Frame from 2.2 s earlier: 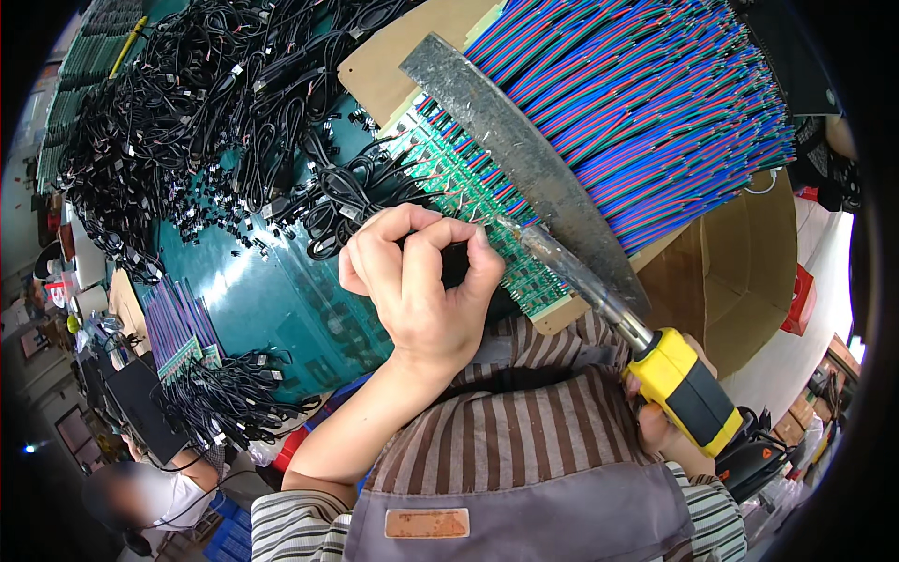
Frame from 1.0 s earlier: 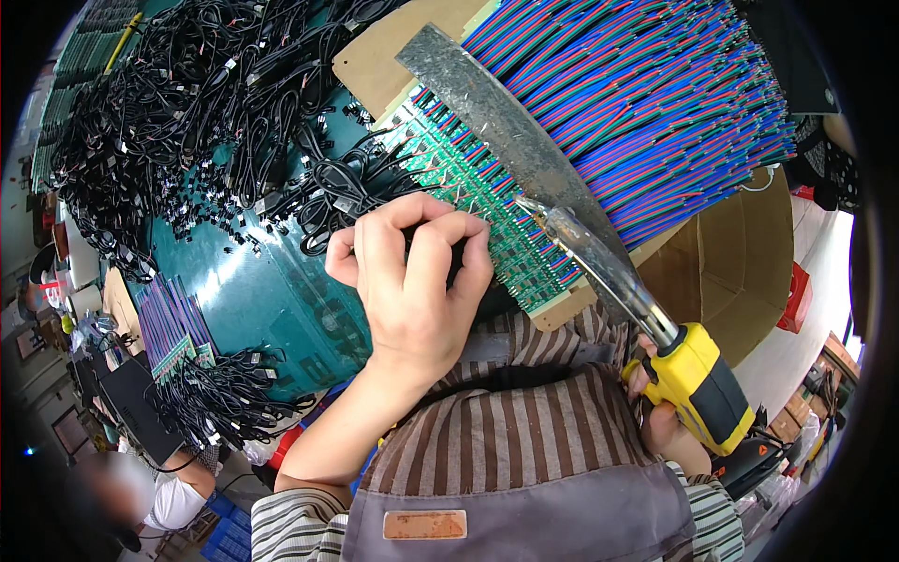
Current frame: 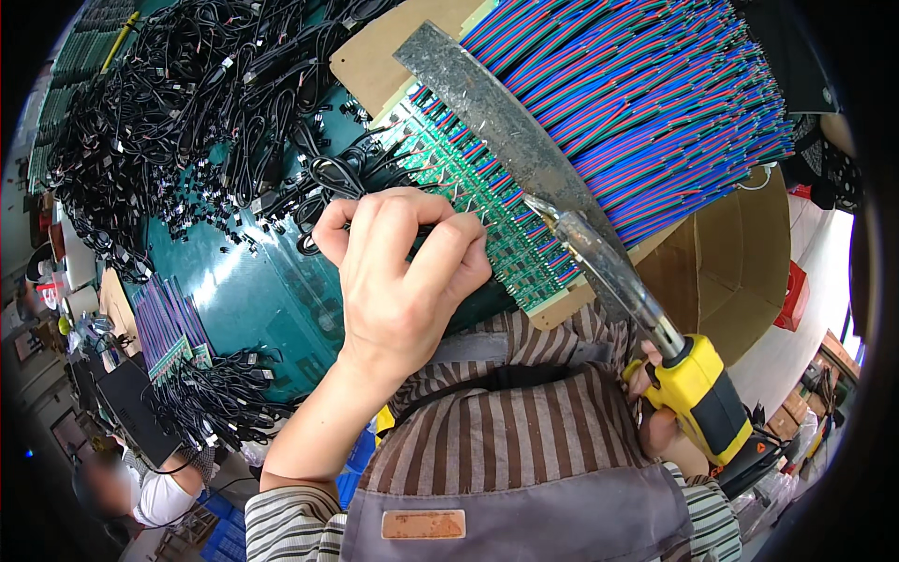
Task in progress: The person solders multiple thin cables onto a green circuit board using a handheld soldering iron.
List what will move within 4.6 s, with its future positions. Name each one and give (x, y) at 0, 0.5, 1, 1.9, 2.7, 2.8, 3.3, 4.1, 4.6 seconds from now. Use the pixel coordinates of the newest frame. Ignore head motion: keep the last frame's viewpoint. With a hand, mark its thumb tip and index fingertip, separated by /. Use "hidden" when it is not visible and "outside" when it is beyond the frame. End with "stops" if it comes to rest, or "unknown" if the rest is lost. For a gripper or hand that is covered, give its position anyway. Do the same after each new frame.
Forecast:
yellow soldering gun: (688, 370) (706, 345) (711, 321) (644, 238) (713, 342) (699, 354) (662, 355) (674, 362) (669, 362)
bundled black USB cable: (458, 292) (427, 262) (427, 262) (427, 262) hidden hidden hidden hidden hidden
bundled black USB cable: hidden hidden (290, 96) (455, 361) (481, 296) stops
left hand: (462, 241)/(468, 231) (424, 230)/(435, 200) (253, 96)/(246, 90) (505, 366)/(521, 350) (464, 298)/(490, 266) (464, 275)/(483, 240) (465, 270)/(481, 241) (466, 261)/(482, 237) (471, 268)/(481, 240)
right hand: (639, 410)/(643, 377) (669, 421)/(654, 336) (680, 399)/(655, 321) (542, 357)/(561, 312) (678, 420)/(654, 310) (675, 413)/(652, 326) (626, 403)/(623, 381) (634, 411)/(635, 377) (626, 410)/(627, 377)

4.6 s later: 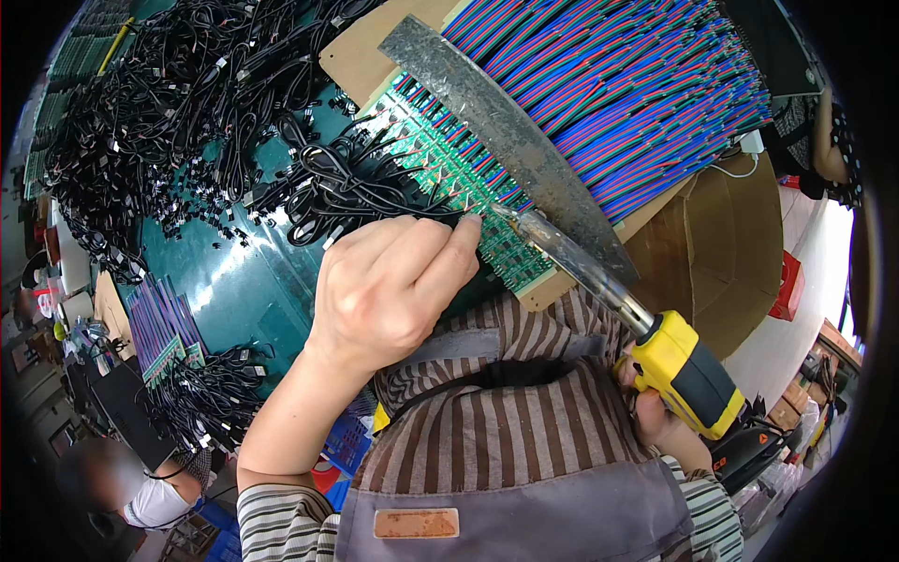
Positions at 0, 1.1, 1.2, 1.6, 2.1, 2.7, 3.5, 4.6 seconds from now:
yellow soldering gun: (664, 346) (666, 350) (666, 350) (659, 349) (699, 361) (777, 219) (808, 267) (775, 365)
bundled black USB cable: (471, 285) (466, 288) (462, 290) (453, 294) (460, 290) (440, 301) (420, 278) (420, 278)
bundled black USB cable: hidden hidden hidden hidden hidden hidden (315, 69) (361, 139)
left hand: (459, 253)/(467, 223) (458, 245)/(467, 222) (455, 240)/(467, 220) (458, 244)/(467, 227) (460, 248)/(475, 226) (435, 263)/(458, 228) (324, 96)/(309, 44) (399, 125)/(390, 115)
right hand: (624, 396)/(622, 363) (629, 398)/(627, 363) (629, 397)/(628, 364) (623, 398)/(624, 366) (649, 391)/(637, 374) (752, 242)/(739, 236) (780, 294)/(777, 257) (738, 415)/(733, 337)

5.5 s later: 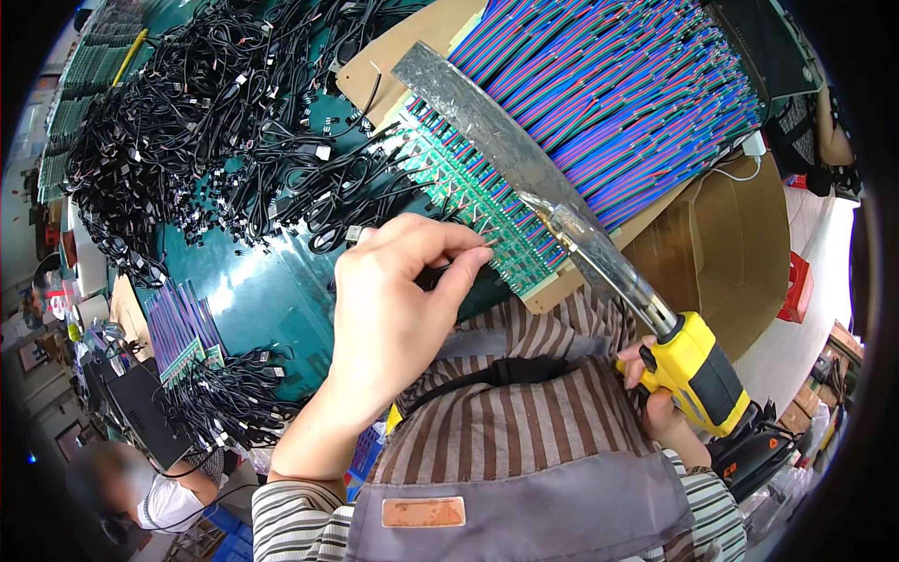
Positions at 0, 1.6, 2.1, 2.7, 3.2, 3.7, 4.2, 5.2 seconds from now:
yellow soldering gun: (681, 347) (653, 359) (648, 361) (672, 365) (658, 365) (669, 374) (673, 368) (677, 370)
bundled black USB cable: (433, 274) hidden hidden (486, 284) (471, 260) stops
left hand: (476, 259)/(469, 246) (474, 266)/(488, 242) (475, 265)/(489, 240) (472, 260)/(486, 242) (476, 255)/(472, 243) stops
right hand: (646, 394)/(624, 356) (622, 390)/(637, 365) (615, 390)/(632, 366) (634, 399)/(640, 366) (626, 407)/(634, 369) (624, 394)/(636, 371) (634, 412)/(637, 375) (634, 413)/(638, 374)

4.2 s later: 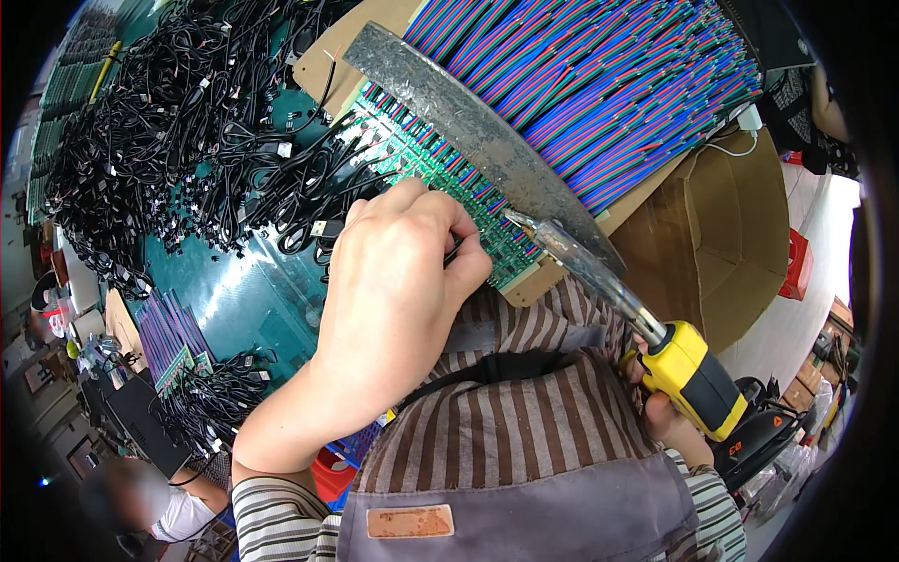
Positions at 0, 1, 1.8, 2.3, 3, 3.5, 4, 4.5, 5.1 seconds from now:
yellow soldering gun: (674, 354) (678, 356) (700, 338) (697, 340) (672, 352) (650, 350) (675, 356) (672, 355) (661, 356)
bundled black USB cable: (452, 253) (452, 254) (395, 283) stops
bundled black USB cable: hidden hidden hidden (308, 209) (425, 265) (430, 262) (434, 260) (448, 294) (450, 249)
left hand: (460, 249)/(452, 238) (457, 248)/(451, 236) (384, 195)/(383, 168) (356, 175)/(352, 154) (455, 261)/(448, 249) (461, 256)/(445, 248) (465, 253)/(449, 249) (457, 263)/(461, 248) (463, 246)/(451, 237)
right hand: (634, 402)/(636, 362) (634, 402)/(637, 361) (663, 408)/(652, 324) (665, 383)/(644, 358) (638, 398)/(634, 365) (621, 383)/(635, 355) (633, 390)/(637, 359) (636, 402)/(634, 365) (630, 394)/(636, 362)

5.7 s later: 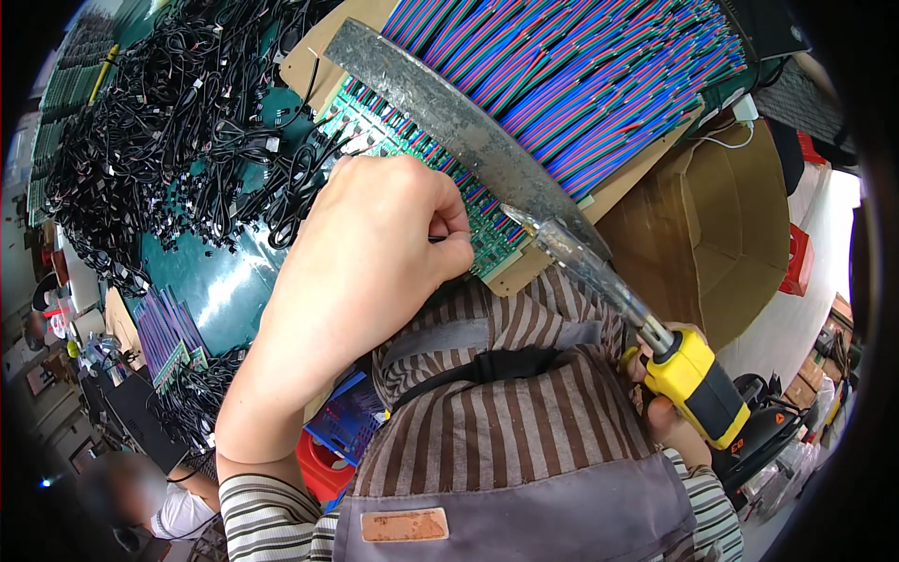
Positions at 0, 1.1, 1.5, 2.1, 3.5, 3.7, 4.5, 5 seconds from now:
yellow soldering gun: (680, 362) (702, 333) (682, 353) (653, 354) (662, 357) (661, 356) (702, 336) (705, 310)
bundled black USB cable: (438, 239) (346, 254) hidden hidden hidden hidden hidden hidden
bundled black USB cable: (284, 124) (296, 123) (418, 260) (419, 262) (330, 311) (332, 310) (333, 309) (368, 293)
left hand: (443, 241)/(438, 227) (306, 83)/(306, 78) (430, 277)/(462, 253) (432, 270)/(461, 248) (459, 258)/(465, 259) (455, 255)/(462, 259) (457, 253)/(463, 258) (299, 163)/(304, 136)
right hand: (634, 380)/(641, 353) (671, 404)/(646, 319) (645, 402)/(642, 348) (628, 391)/(632, 355) (633, 402)/(639, 357) (630, 404)/(638, 358) (677, 393)/(651, 319) (690, 373)/(663, 310)

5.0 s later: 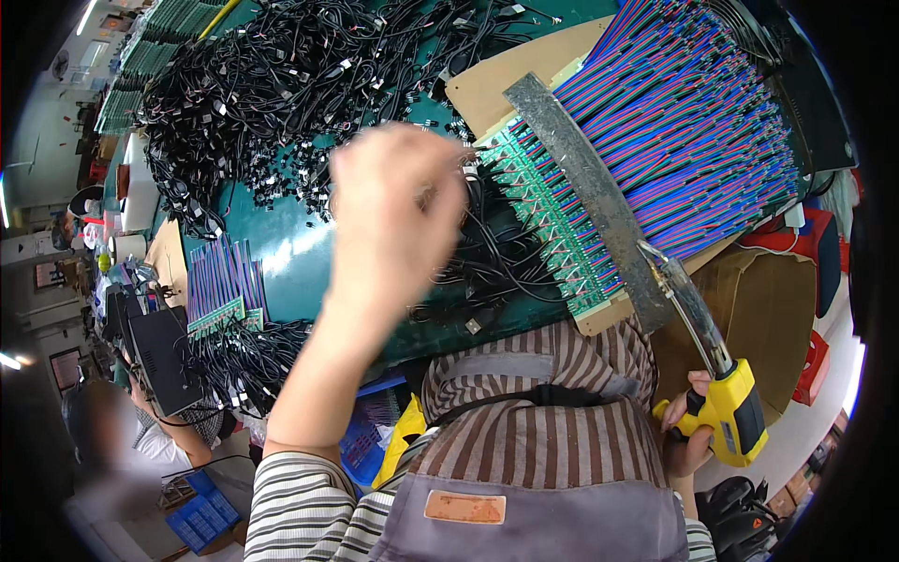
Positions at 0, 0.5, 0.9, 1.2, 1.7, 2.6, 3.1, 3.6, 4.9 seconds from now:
yellow soldering gun: (728, 386) (728, 385) (730, 369) (719, 333) (711, 306) (685, 258) (668, 269) (712, 408) (686, 422)
bundled black USB cable: hidden (379, 135) (336, 107) (295, 86) (411, 182) (506, 324) (512, 327) (553, 319) (542, 316)
left hand: (446, 172)/(459, 151) (397, 136)/(401, 123) (261, 56)/(265, 32) (167, 17)/outside (449, 151)/(455, 112) (550, 321)/(566, 308) (547, 334)/(549, 324) (563, 297)/(560, 303) (558, 293)/(554, 291)
right hand: (704, 437)/(692, 382) (703, 435)/(689, 381) (686, 431)/(690, 365) (654, 405)/(680, 338) (606, 402)/(658, 328) (574, 338)/(619, 280) (581, 340)/(618, 289) (667, 446)/(675, 397) (651, 457)/(653, 425)

